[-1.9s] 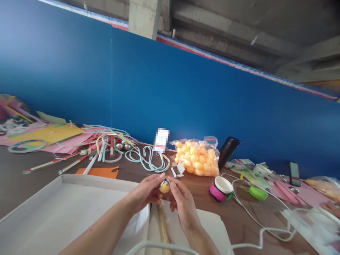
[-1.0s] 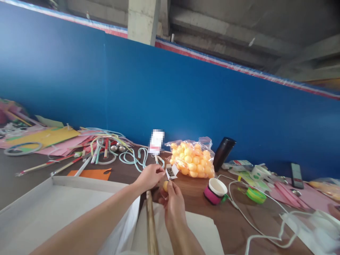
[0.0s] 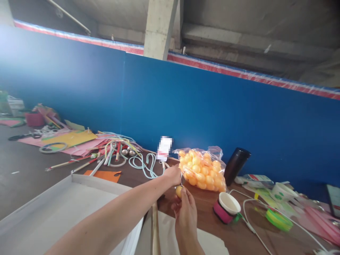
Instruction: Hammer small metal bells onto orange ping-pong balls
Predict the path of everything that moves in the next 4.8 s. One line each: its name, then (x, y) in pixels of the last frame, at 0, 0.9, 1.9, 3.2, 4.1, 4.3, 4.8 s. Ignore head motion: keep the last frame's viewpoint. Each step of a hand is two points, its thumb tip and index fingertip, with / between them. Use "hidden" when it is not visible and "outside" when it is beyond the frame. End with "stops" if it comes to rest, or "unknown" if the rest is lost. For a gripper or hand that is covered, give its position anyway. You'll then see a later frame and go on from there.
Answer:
orange ping-pong ball with metal studs: (179, 191) (171, 188) (166, 192) (171, 192) stops
right hand: (184, 188)/(182, 187) (177, 188)/(177, 180) (171, 190)/(171, 182) (175, 189)/(175, 185) stops

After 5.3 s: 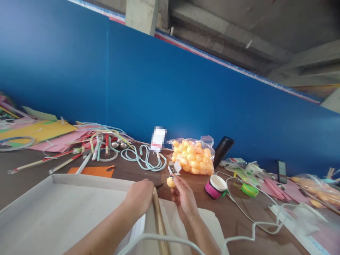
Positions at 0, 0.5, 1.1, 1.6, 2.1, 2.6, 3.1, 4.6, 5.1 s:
left hand: (151, 189)/(150, 193) (163, 180)/(161, 184) (167, 179)/(163, 183) (166, 176)/(163, 182) (165, 177)/(162, 181) (164, 178)/(164, 182) (164, 179)/(162, 182) stops
right hand: (175, 178)/(174, 174) (174, 179)/(172, 174) (172, 180)/(169, 175) (170, 180)/(167, 176) (170, 181)/(167, 176) (169, 183)/(167, 175) stops

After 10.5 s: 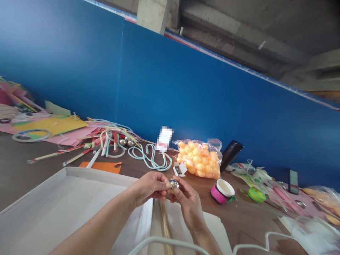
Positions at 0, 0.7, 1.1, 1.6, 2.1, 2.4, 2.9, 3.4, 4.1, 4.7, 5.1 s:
orange ping-pong ball with metal studs: (174, 186) (173, 187) (172, 188) (171, 187) (172, 185) (163, 174) (158, 170) (158, 170) (159, 172) stops
small hammer with wooden handle: (165, 223) (165, 223) (165, 223) (165, 223) (165, 223) (165, 223) (169, 205) (183, 191) (179, 190) (177, 191) (176, 192)
left hand: (172, 185)/(167, 187) (172, 186)/(167, 187) (171, 187)/(165, 188) (172, 183)/(164, 184) (172, 180)/(174, 184) (164, 170)/(163, 171) (160, 167)/(156, 167) (158, 166)/(158, 162) (159, 167)/(158, 167) stops
right hand: (176, 188)/(175, 177) (174, 189)/(173, 179) (173, 190)/(171, 180) (175, 186)/(172, 177) (174, 185)/(172, 176) (165, 196)/(165, 187) (167, 200)/(163, 195) (180, 185)/(177, 181) (174, 192)/(171, 177) (172, 192)/(169, 179) (172, 190)/(169, 181)

